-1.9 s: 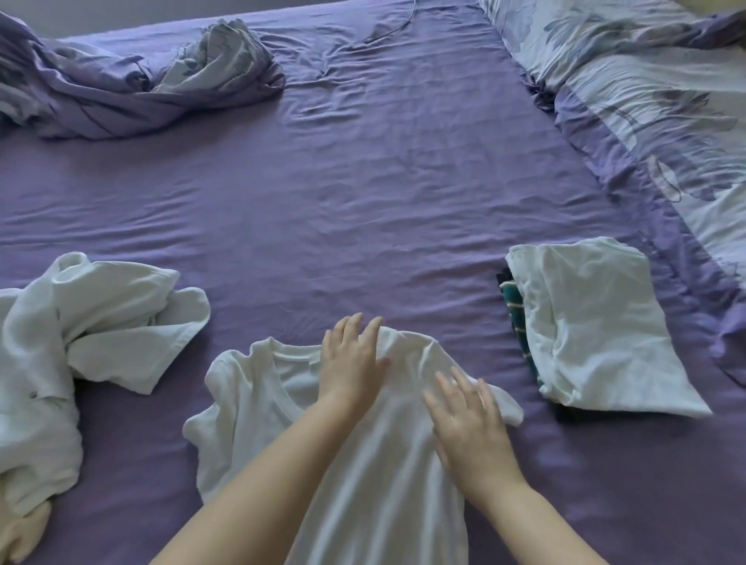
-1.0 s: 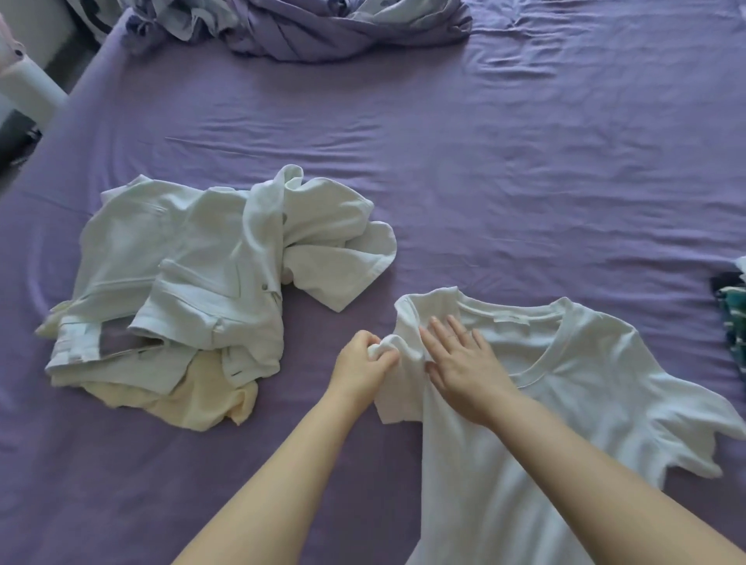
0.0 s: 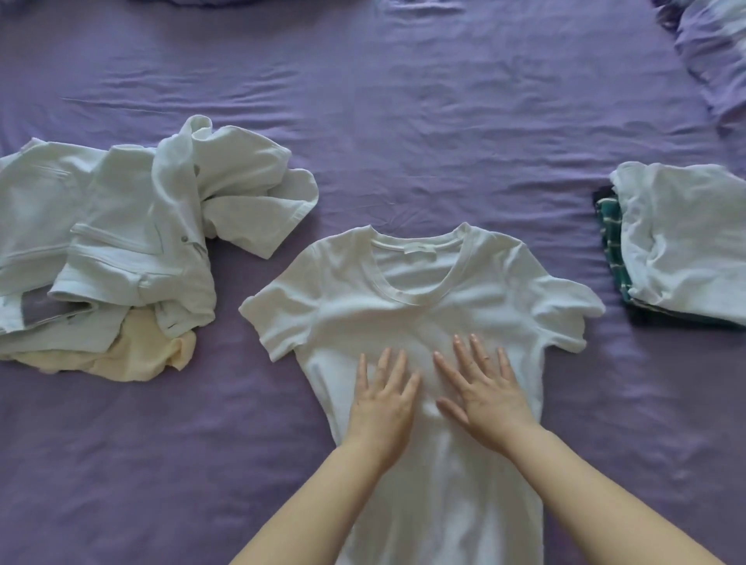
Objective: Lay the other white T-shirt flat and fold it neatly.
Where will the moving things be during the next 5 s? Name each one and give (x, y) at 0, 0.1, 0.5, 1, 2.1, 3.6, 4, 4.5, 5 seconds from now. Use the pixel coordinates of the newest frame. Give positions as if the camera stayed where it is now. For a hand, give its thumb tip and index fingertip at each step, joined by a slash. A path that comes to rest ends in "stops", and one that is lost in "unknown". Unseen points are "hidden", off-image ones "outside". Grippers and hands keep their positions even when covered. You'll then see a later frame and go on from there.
white T-shirt: (425, 414) (434, 409) (427, 416) (433, 411) (453, 410) (445, 444) (445, 436) (441, 423) (443, 418)
left hand: (404, 397)/(413, 361) (430, 460)/(433, 415) outside outside (506, 516)/(516, 487) outside (326, 454)/(321, 433) outside outside
right hand: (436, 394)/(436, 346) (466, 429)/(466, 386) (542, 439)/(518, 399) (546, 395)/(513, 362) (555, 451)/(535, 411) outside outside outside outside

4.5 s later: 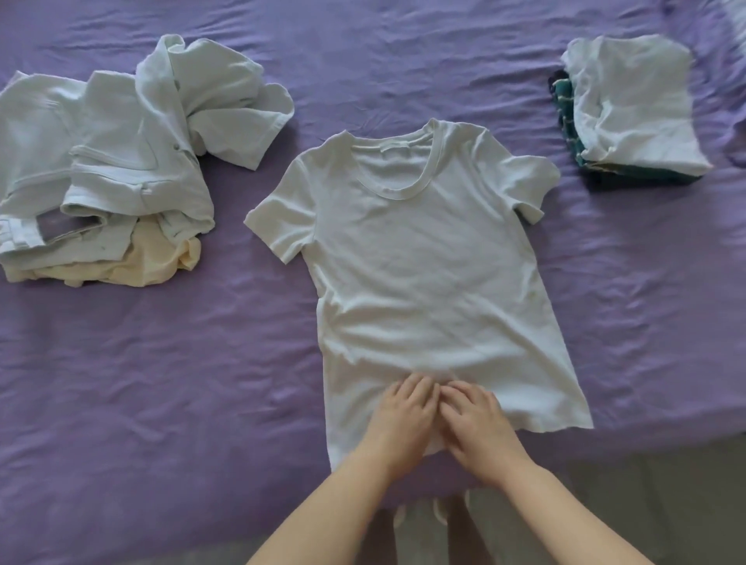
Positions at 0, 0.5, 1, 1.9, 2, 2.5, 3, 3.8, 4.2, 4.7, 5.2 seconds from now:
white T-shirt: (425, 285) (427, 284) (430, 288) (424, 285) (421, 277) (413, 239) (417, 217) (428, 244) (425, 252) (410, 263) (401, 250)
left hand: (429, 435)/(432, 403) (436, 445)/(439, 430) (458, 437)/(437, 407) (475, 281)/(472, 240) (480, 265)/(474, 224) (500, 182)/(494, 151) (518, 195)/(504, 130) (478, 181)/(477, 169) (467, 212)/(457, 171) (297, 208)/(270, 174) (280, 204)/(271, 209)
right hand: (449, 459)/(436, 419) (501, 425)/(472, 400) (482, 401)/(480, 401) (481, 272)/(479, 240) (482, 259)/(482, 227) (517, 171)/(503, 151) (517, 172)/(524, 128) (488, 195)/(476, 187) (471, 210)/(472, 194) (366, 227)/(352, 202) (311, 206)/(296, 177)

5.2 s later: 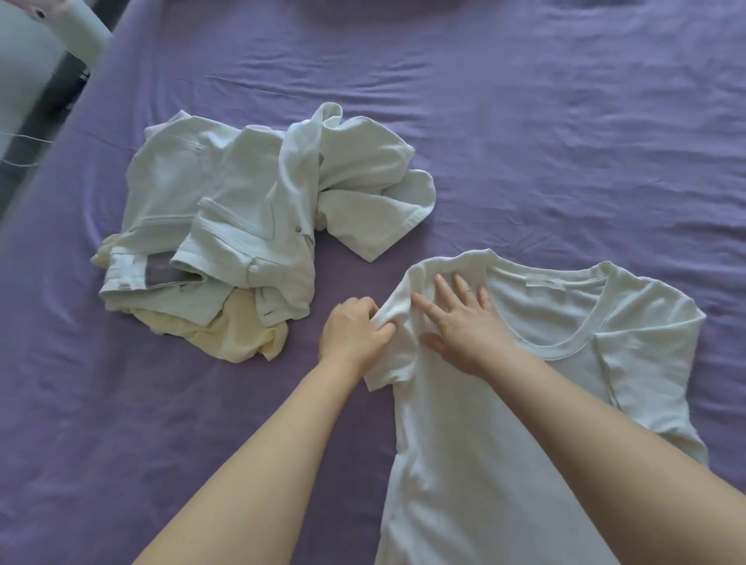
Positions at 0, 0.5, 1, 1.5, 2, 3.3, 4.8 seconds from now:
white T-shirt: (525, 443) (521, 438) (532, 454) (536, 476) (544, 506) (550, 487) (546, 369)
left hand: (387, 320)/(375, 326) (435, 303)/(446, 301) (471, 385)/(459, 322) outside/(506, 493) outside outside (456, 246)/(442, 252)
right hand: (420, 328)/(413, 286) (482, 315)/(468, 279) (477, 379)/(477, 332) (545, 539)/(553, 476) outside outside (668, 270)/(666, 272)

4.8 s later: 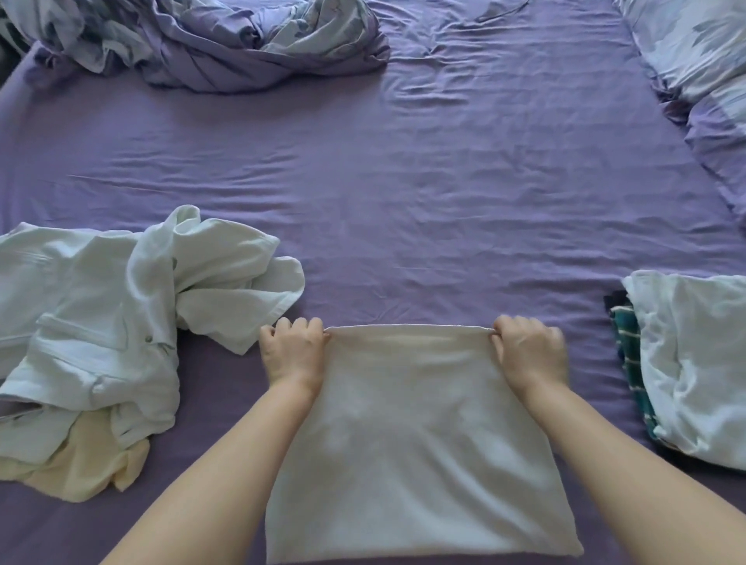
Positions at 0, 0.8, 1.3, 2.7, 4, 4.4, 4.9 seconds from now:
white T-shirt: (414, 443) (415, 438) (412, 441) (366, 455) (340, 447) (377, 454) (655, 404)
left hand: (322, 328)/(311, 335) (414, 401)/(398, 363) (518, 491)/(492, 443) (389, 503)/(351, 455) (309, 408)/(302, 421) (345, 404)/(346, 404) (597, 336)/(582, 319)
right hand: (501, 330)/(502, 331) (435, 386)/(432, 345) (499, 417)/(484, 373) (382, 370)/(398, 331) (390, 409)/(391, 408) (417, 400)/(412, 386) (703, 343)/(692, 324)

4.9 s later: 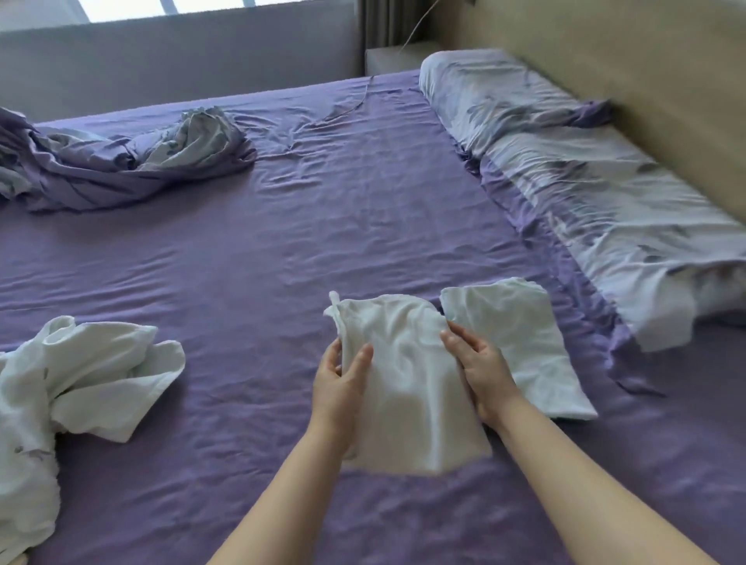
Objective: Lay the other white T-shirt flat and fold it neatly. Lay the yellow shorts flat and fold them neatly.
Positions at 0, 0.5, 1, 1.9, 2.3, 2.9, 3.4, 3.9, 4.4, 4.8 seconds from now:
white T-shirt: (404, 384) (533, 340) (520, 339) (513, 342) (503, 342) stops
yellow shorts: (16, 559) (16, 559) (16, 559) (16, 559) (16, 559) (16, 559) outside outside outside outside
left hand: (370, 346)/(362, 336) (505, 328)/(483, 292) (505, 345)/(508, 303) (476, 397)/(453, 361) (326, 430)/(303, 399) outside/(2, 559) outside outside unknown
right hand: (439, 334)/(436, 322) (564, 302)/(561, 290) (522, 339)/(528, 308) (492, 358)/(502, 335) (359, 413)/(364, 375) (88, 536)/(99, 491) outside outside unknown

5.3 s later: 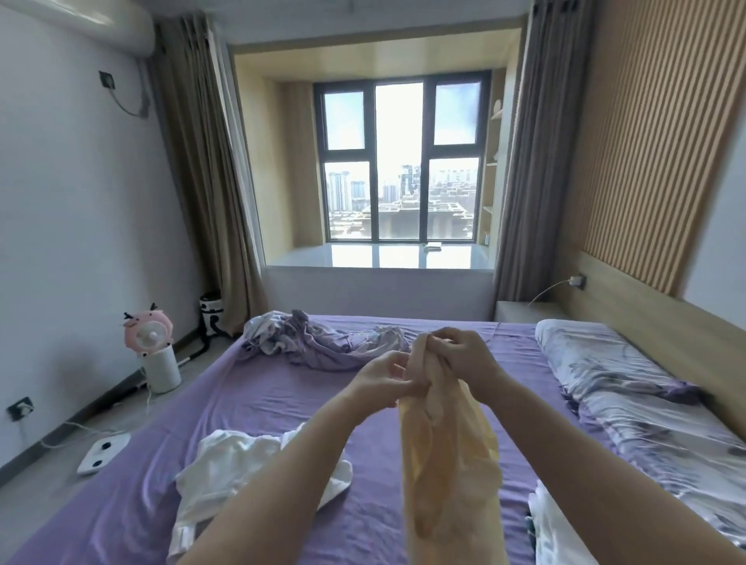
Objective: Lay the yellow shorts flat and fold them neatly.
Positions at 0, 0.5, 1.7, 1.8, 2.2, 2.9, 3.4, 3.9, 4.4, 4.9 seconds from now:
yellow shorts: (449, 454) (421, 437) (412, 429) (409, 433) (404, 452) (442, 460) (399, 463) (443, 475) (433, 482) (432, 485)
left hand: (431, 387)/(423, 368) (439, 386)/(431, 336) (382, 330)/(390, 331) (375, 331)/(375, 336) (393, 347)/(398, 352) (400, 367)/(422, 373) (398, 351)/(430, 356) (374, 375)/(389, 369) (394, 379)/(391, 376) (441, 390)/(432, 396)
right hand: (427, 339)/(421, 342) (451, 308)/(446, 314) (469, 329)/(464, 326) (456, 328)/(457, 339) (452, 355)/(448, 358) (479, 354)/(475, 369) (429, 388)/(434, 393) (444, 370)/(444, 376) (442, 374)/(441, 380) (436, 404)/(448, 395)

